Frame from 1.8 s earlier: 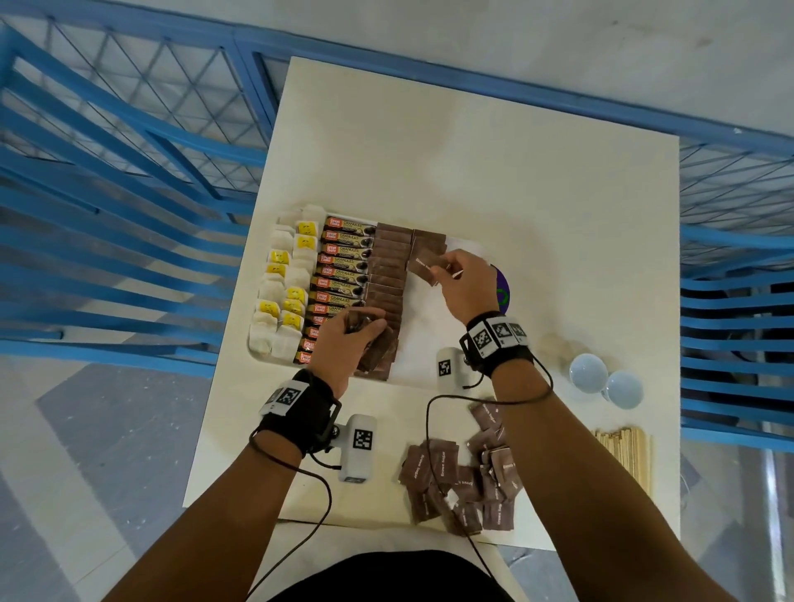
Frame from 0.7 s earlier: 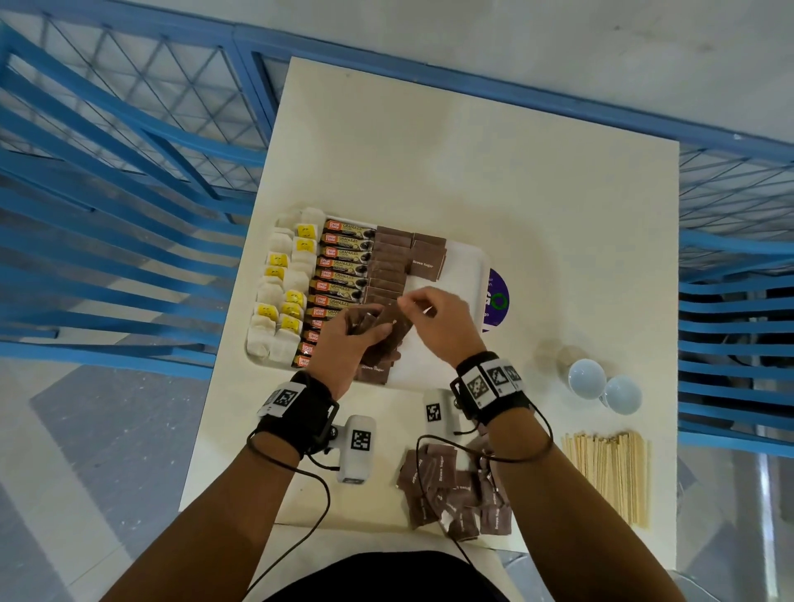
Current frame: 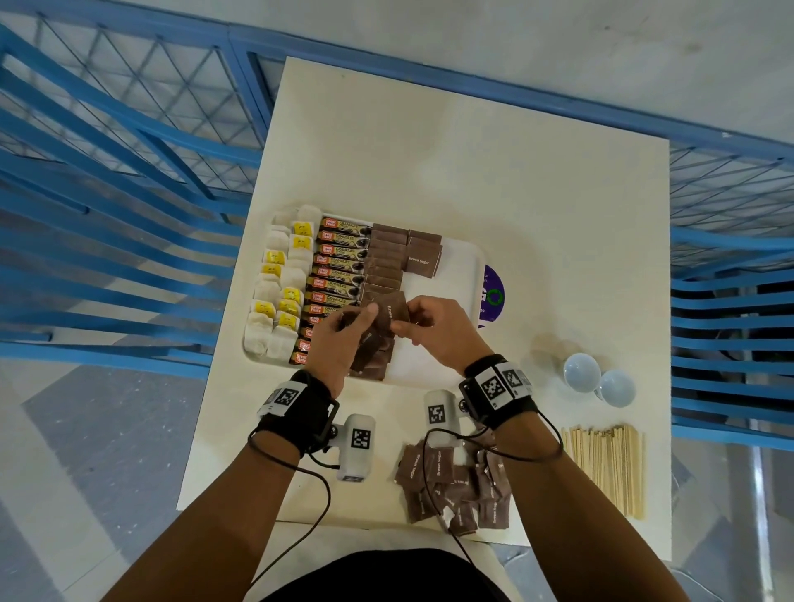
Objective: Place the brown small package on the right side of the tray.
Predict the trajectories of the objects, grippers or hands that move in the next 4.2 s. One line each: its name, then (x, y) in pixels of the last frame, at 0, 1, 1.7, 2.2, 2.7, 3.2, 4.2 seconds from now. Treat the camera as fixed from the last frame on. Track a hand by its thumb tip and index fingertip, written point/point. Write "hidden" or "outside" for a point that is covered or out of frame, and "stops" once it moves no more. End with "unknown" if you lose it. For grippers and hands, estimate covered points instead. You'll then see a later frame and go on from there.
brown sugar packet: (391, 309) (419, 268) (419, 269) (419, 269) hidden hidden hidden
brown sugar packet: hidden hidden (384, 322) (396, 326) (420, 282) stops
left hand: (373, 307)/(376, 313) (370, 335)/(379, 321) (376, 313)/(381, 321) (383, 328)/(381, 323) (368, 329)/(378, 327) (369, 332)/(377, 325) (365, 319)/(374, 323)
right hand: (394, 325)/(398, 318) (425, 267)/(434, 256) (398, 309)/(398, 314) (399, 308)/(396, 305) (427, 281)/(430, 280) (421, 279)/(430, 268) (391, 323)/(394, 318)

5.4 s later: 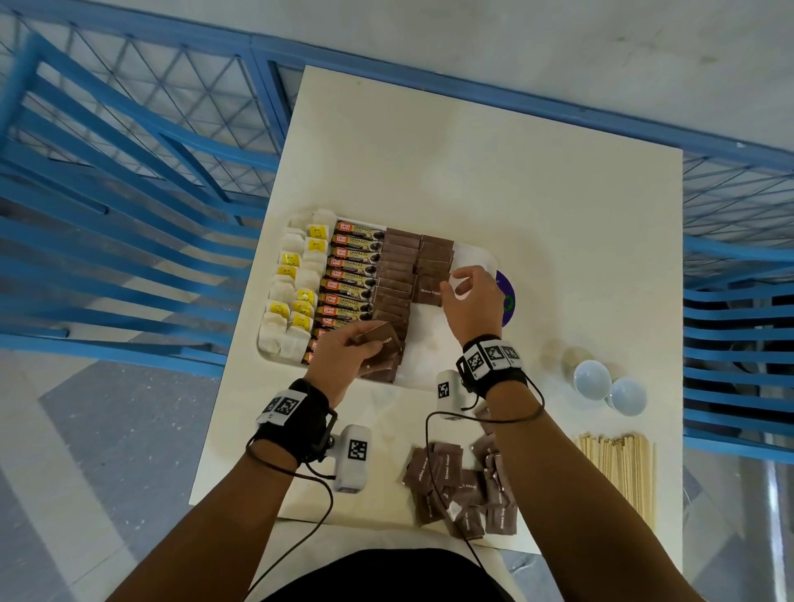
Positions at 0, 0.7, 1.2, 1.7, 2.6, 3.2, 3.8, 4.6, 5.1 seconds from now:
brown sugar packet: (382, 344) (427, 307) (426, 299) stops
brown sugar packet: hidden hidden hidden hidden hidden (463, 487) (456, 500) (460, 459) (489, 402)
bunch of brown sugar packets: hidden hidden hidden hidden (430, 460) (410, 455) (414, 460) (411, 421) (445, 406)
left hand: (377, 351)/(384, 331) (366, 330)/(382, 336) (372, 344)/(385, 344) (375, 354)/(387, 353) (423, 482)/(423, 441) (412, 458)/(404, 454) (417, 466)/(412, 459) (406, 427)/(408, 409) (442, 393)/(448, 387)
right hand: (445, 282)/(454, 277) (436, 303)/(438, 303) (433, 294)/(440, 292) (441, 293)/(455, 290) (458, 481)/(460, 446) (455, 478)/(470, 476) (454, 496)/(459, 479) (470, 453)/(467, 430) (475, 399)/(479, 398)

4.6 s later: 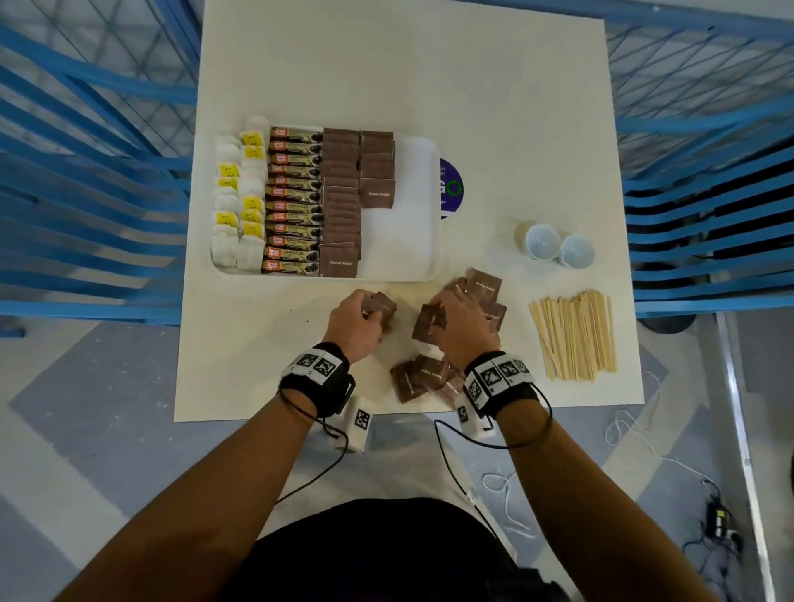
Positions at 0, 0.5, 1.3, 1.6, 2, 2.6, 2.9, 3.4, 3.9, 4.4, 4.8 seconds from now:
brown sugar packet: (428, 324) (442, 253) (394, 189) (377, 194) (373, 193) (372, 183) (372, 183) hidden hidden hidden hidden
brown sugar packet: hidden hidden hidden hidden hidden (341, 231) (353, 223) (378, 206) (377, 207) (374, 197) (374, 197)
brown sugar packet: hidden hidden hidden hidden hidden hidden hidden hidden hidden (328, 243) (340, 227)
bunch of brown sugar packets: (380, 308) (406, 280) (337, 241) (320, 247) (319, 245) (326, 242) (326, 245) (310, 250) (313, 248) hidden hidden
left hand: (374, 312)/(375, 299) (401, 266)/(408, 263) (345, 243)/(342, 227) (325, 247)/(321, 237) (323, 245)/(321, 235) (345, 238)/(333, 235) (332, 238)/(333, 233) (315, 246)/(319, 242) (316, 255)/(323, 242) (336, 249)/(330, 241) (338, 243)/(335, 243)
right hand: (440, 327)/(434, 307) (434, 266)/(437, 265) (399, 196)/(406, 192) (383, 200)/(392, 199) (382, 195)/(392, 197) (353, 230)/(349, 225) (368, 214)/(368, 209) (391, 201)/(396, 205) (386, 203)/(394, 208) (379, 207)/(379, 207) (353, 220)/(355, 225)

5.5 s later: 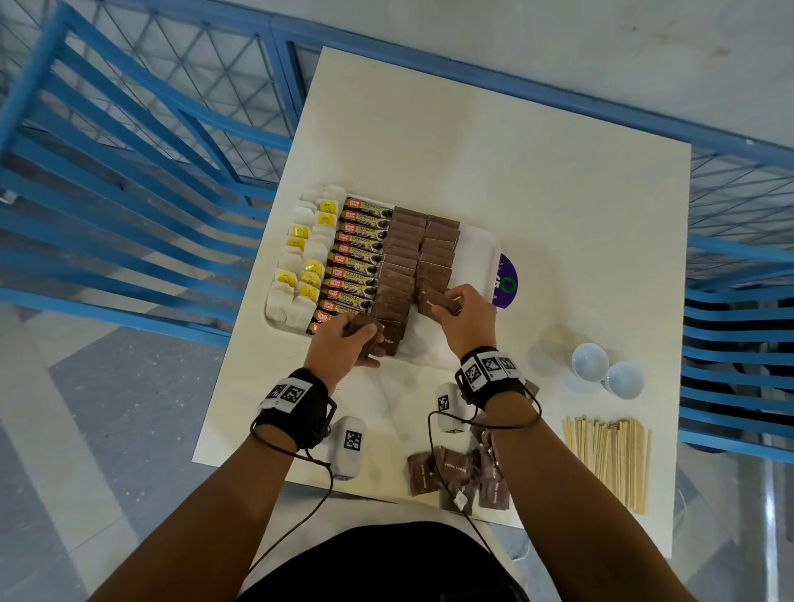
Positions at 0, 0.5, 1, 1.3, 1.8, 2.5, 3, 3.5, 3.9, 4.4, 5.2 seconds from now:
brown sugar packet: (367, 329) (365, 329) (365, 330) (378, 328) (405, 336) (430, 313) stops
bunch of brown sugar packets: hidden hidden hidden hidden hidden hidden hidden hidden (441, 467) (403, 428) (414, 407)
left hand: (370, 328)/(374, 327) (369, 329)/(372, 327) (363, 338)/(372, 328) (369, 344)/(374, 322) (389, 328)/(393, 329) (373, 334)/(383, 336) (374, 349)/(384, 349) (439, 461)/(435, 425) (432, 483)/(453, 447) (411, 455)/(403, 397) (418, 421)/(403, 382)
right hand: (436, 304)/(447, 297) (433, 301)/(451, 293) (425, 302)/(441, 287) (436, 299)/(447, 286) (414, 322)/(413, 321) (429, 313)/(435, 306) (440, 309)/(449, 297) (483, 410)/(479, 403) (481, 478)/(500, 439) (460, 431)/(470, 403) (459, 407)/(467, 380)

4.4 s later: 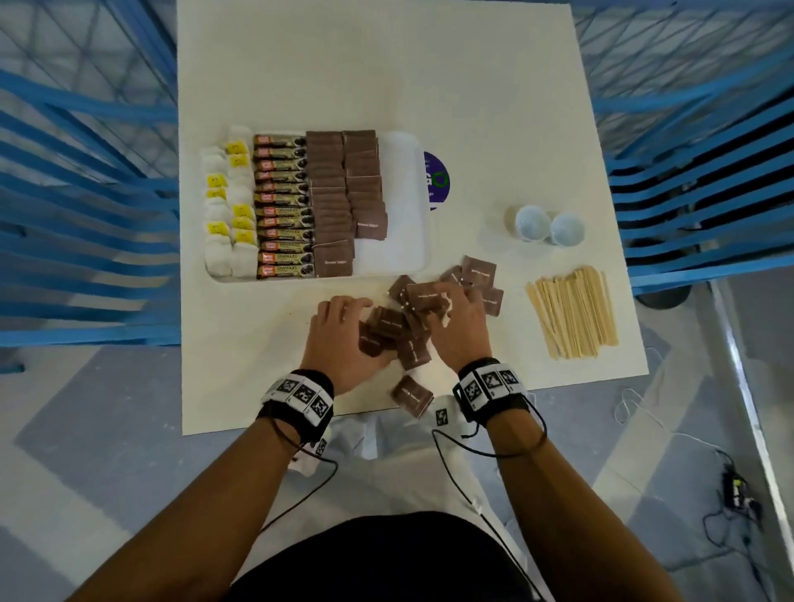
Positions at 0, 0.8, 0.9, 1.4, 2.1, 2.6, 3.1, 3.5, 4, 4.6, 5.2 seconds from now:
brown sugar packet: hidden hidden hidden (421, 296) (423, 293) (437, 277) (418, 249) (412, 244) (378, 254) (368, 231) (365, 227)
bunch of brown sugar packets: (378, 333) (384, 313) (384, 310) (377, 301) (379, 296) (390, 302) (392, 279) (378, 286) (360, 283) (325, 295) (327, 286)
left hand: (393, 353)/(370, 306) (391, 323)/(367, 295) (391, 316)/(365, 291) (373, 310)/(368, 292) (393, 305)/(382, 293) (394, 309)/(389, 300) (397, 282)/(396, 256) (375, 283)/(383, 255) (360, 261)/(360, 261) (315, 300)/(322, 274) (328, 277)/(321, 269)
right hand: (433, 319)/(434, 290) (425, 298)/(426, 273) (422, 304)/(426, 278) (426, 307)/(423, 288) (419, 310)/(422, 295) (429, 294)/(435, 283) (406, 268)/(408, 250) (410, 245)/(409, 247) (383, 249)/(384, 241) (371, 227)/(378, 220) (371, 226)/(370, 220)

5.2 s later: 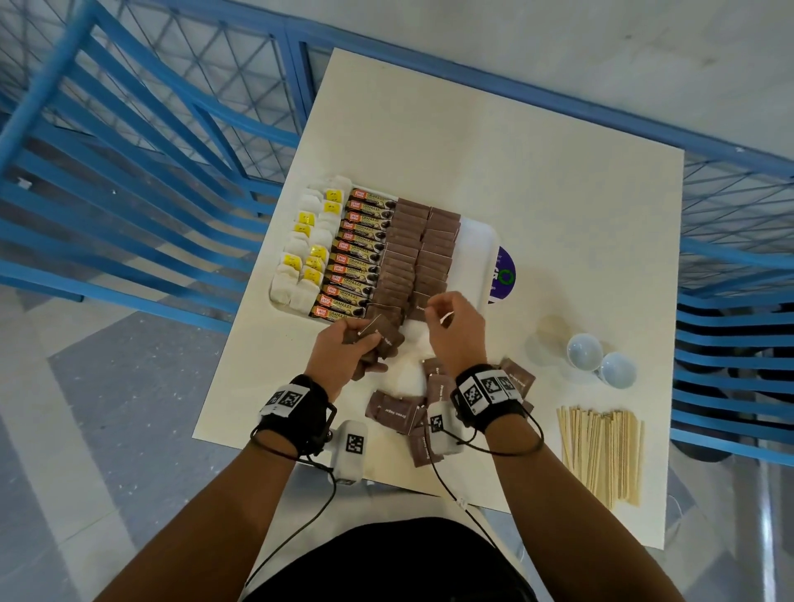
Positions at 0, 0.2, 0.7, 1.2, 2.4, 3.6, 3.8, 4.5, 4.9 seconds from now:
brown sugar packet: (385, 333) (386, 326) (416, 320) (421, 313) (424, 314) hidden hidden hidden hidden
brown sugar packet: hidden hidden hidden (366, 350) (384, 340) (418, 319) stops
brown sugar packet: hidden hidden hidden hidden hidden (369, 361) (375, 360) (391, 347) (386, 348)
left hand: (374, 341)/(370, 330) (382, 336)/(378, 328) (372, 334)/(375, 339) (362, 355)/(367, 336) (389, 341)/(392, 342) (373, 373)/(380, 337) (384, 371)/(388, 336) (391, 353)/(387, 358) (379, 346)/(372, 353)
right hand: (429, 308)/(430, 302) (395, 332)/(402, 330) (424, 318)/(423, 315) (428, 312)/(435, 305) (396, 336)/(400, 332) (409, 331)/(410, 326) (383, 354)/(387, 350) (402, 334)/(398, 341) (392, 358)/(397, 357)

